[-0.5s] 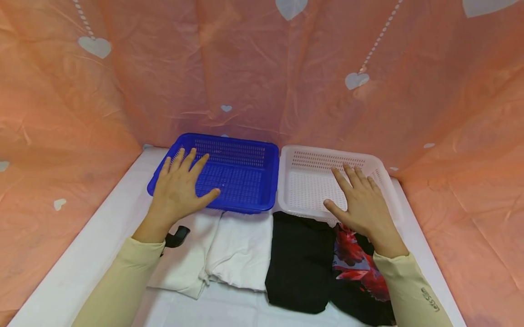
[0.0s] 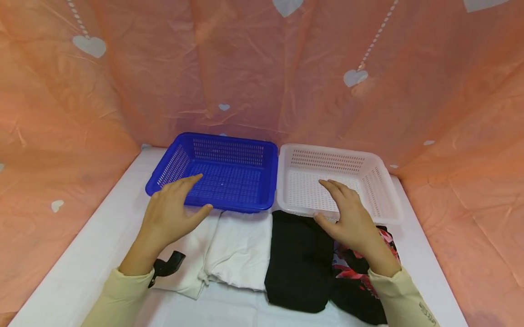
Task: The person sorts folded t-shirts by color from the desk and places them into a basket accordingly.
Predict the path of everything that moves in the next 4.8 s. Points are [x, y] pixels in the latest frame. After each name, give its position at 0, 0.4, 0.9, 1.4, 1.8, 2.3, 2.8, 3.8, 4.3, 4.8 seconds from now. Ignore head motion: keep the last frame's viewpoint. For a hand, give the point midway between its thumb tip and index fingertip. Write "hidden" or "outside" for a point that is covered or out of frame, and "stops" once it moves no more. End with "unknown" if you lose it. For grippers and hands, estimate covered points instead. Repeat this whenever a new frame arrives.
small folded white t-shirt: [241, 250] [241, 250] [241, 250] [241, 250] [242, 249] [242, 249] [242, 251] [239, 221] [236, 191] [228, 170]
left hand: [204, 191] [213, 213] [222, 234] [221, 239] [225, 239] [229, 241] [230, 242] [217, 214] [211, 183] [203, 162]
right hand: [313, 198] [284, 223] [261, 239] [258, 242] [256, 243] [251, 245] [250, 248] [257, 221] [254, 198] [245, 180]

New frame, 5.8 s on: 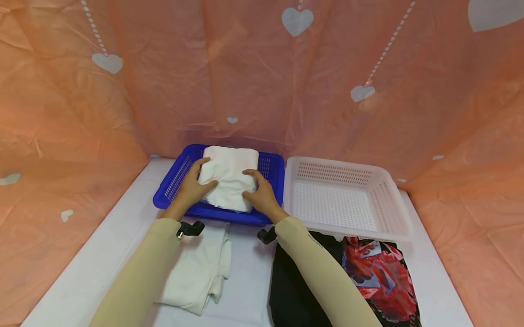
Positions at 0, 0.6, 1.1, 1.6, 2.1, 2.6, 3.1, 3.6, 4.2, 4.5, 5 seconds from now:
small folded white t-shirt: [229, 178] [231, 183] [229, 190] stops
left hand: [210, 170] [214, 176] [212, 185] [210, 182] [211, 171] [209, 178] [189, 206] [159, 233] [153, 249] [157, 248] [163, 249]
right hand: [241, 183] [243, 187] [244, 192] [242, 187] [238, 181] [234, 191] [234, 210] [228, 230] [220, 245] [216, 250] [205, 255]

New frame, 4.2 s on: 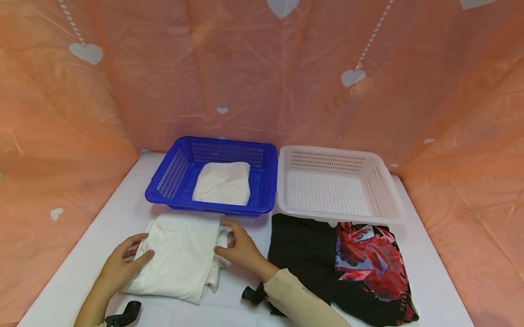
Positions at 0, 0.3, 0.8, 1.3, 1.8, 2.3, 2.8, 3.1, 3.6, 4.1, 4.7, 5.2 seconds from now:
larger folded off-white t-shirt: [178, 257] [178, 257] [180, 256] [183, 257] [183, 261] [180, 259] [179, 247] [183, 229] [201, 202] [209, 169] [223, 159] [223, 172]
left hand: [148, 244] [151, 243] [158, 243] [163, 243] [164, 245] [161, 244] [157, 237] [159, 223] [177, 198] [183, 166] [199, 154] [201, 167]
right hand: [214, 237] [211, 242] [200, 246] [200, 251] [196, 256] [190, 258] [193, 245] [204, 227] [221, 203] [231, 168] [237, 158] [236, 167]

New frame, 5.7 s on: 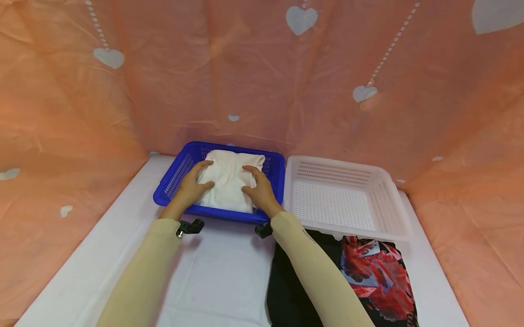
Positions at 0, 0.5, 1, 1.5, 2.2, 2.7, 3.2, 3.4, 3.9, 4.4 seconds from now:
left hand: [209, 173] [209, 180] [209, 183] [205, 176] [227, 176] [257, 206] [276, 248] [279, 256] [286, 265] [289, 268]
right hand: [240, 177] [240, 183] [242, 188] [246, 181] [279, 184] [308, 211] [328, 254] [327, 261] [321, 268] [318, 270]

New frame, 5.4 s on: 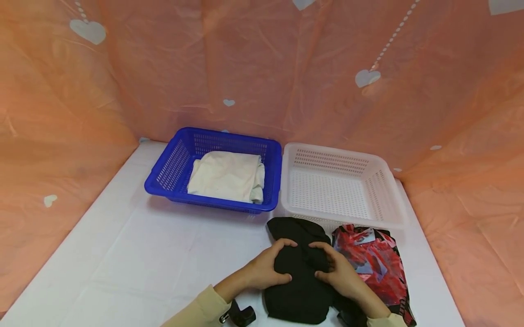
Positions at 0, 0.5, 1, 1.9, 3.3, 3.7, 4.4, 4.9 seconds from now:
folded plain black t-shirt: [299, 270] [302, 265] [315, 245] [331, 204] [352, 167] [341, 177] [332, 187] [330, 191]
left hand: [292, 262] [295, 264] [299, 248] [307, 206] [328, 171] [320, 181] [313, 184] [314, 186]
right hand: [308, 260] [316, 262] [330, 248] [349, 212] [366, 171] [354, 182] [344, 185] [342, 188]

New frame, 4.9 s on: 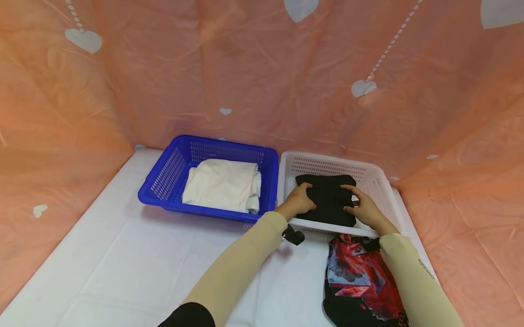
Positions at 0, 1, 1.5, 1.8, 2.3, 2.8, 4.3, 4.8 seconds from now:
folded plain black t-shirt: [327, 200] [331, 216] stops
folded black t-shirt with red print: [364, 282] [364, 282] [364, 282] [368, 289] [367, 288] [367, 287] [384, 231] [363, 181]
left hand: [311, 195] [349, 227] [342, 263] [337, 265] [342, 270] [346, 275] [349, 221] [328, 173]
right hand: [340, 197] [378, 232] [382, 271] [380, 277] [375, 277] [373, 277] [401, 223] [375, 175]

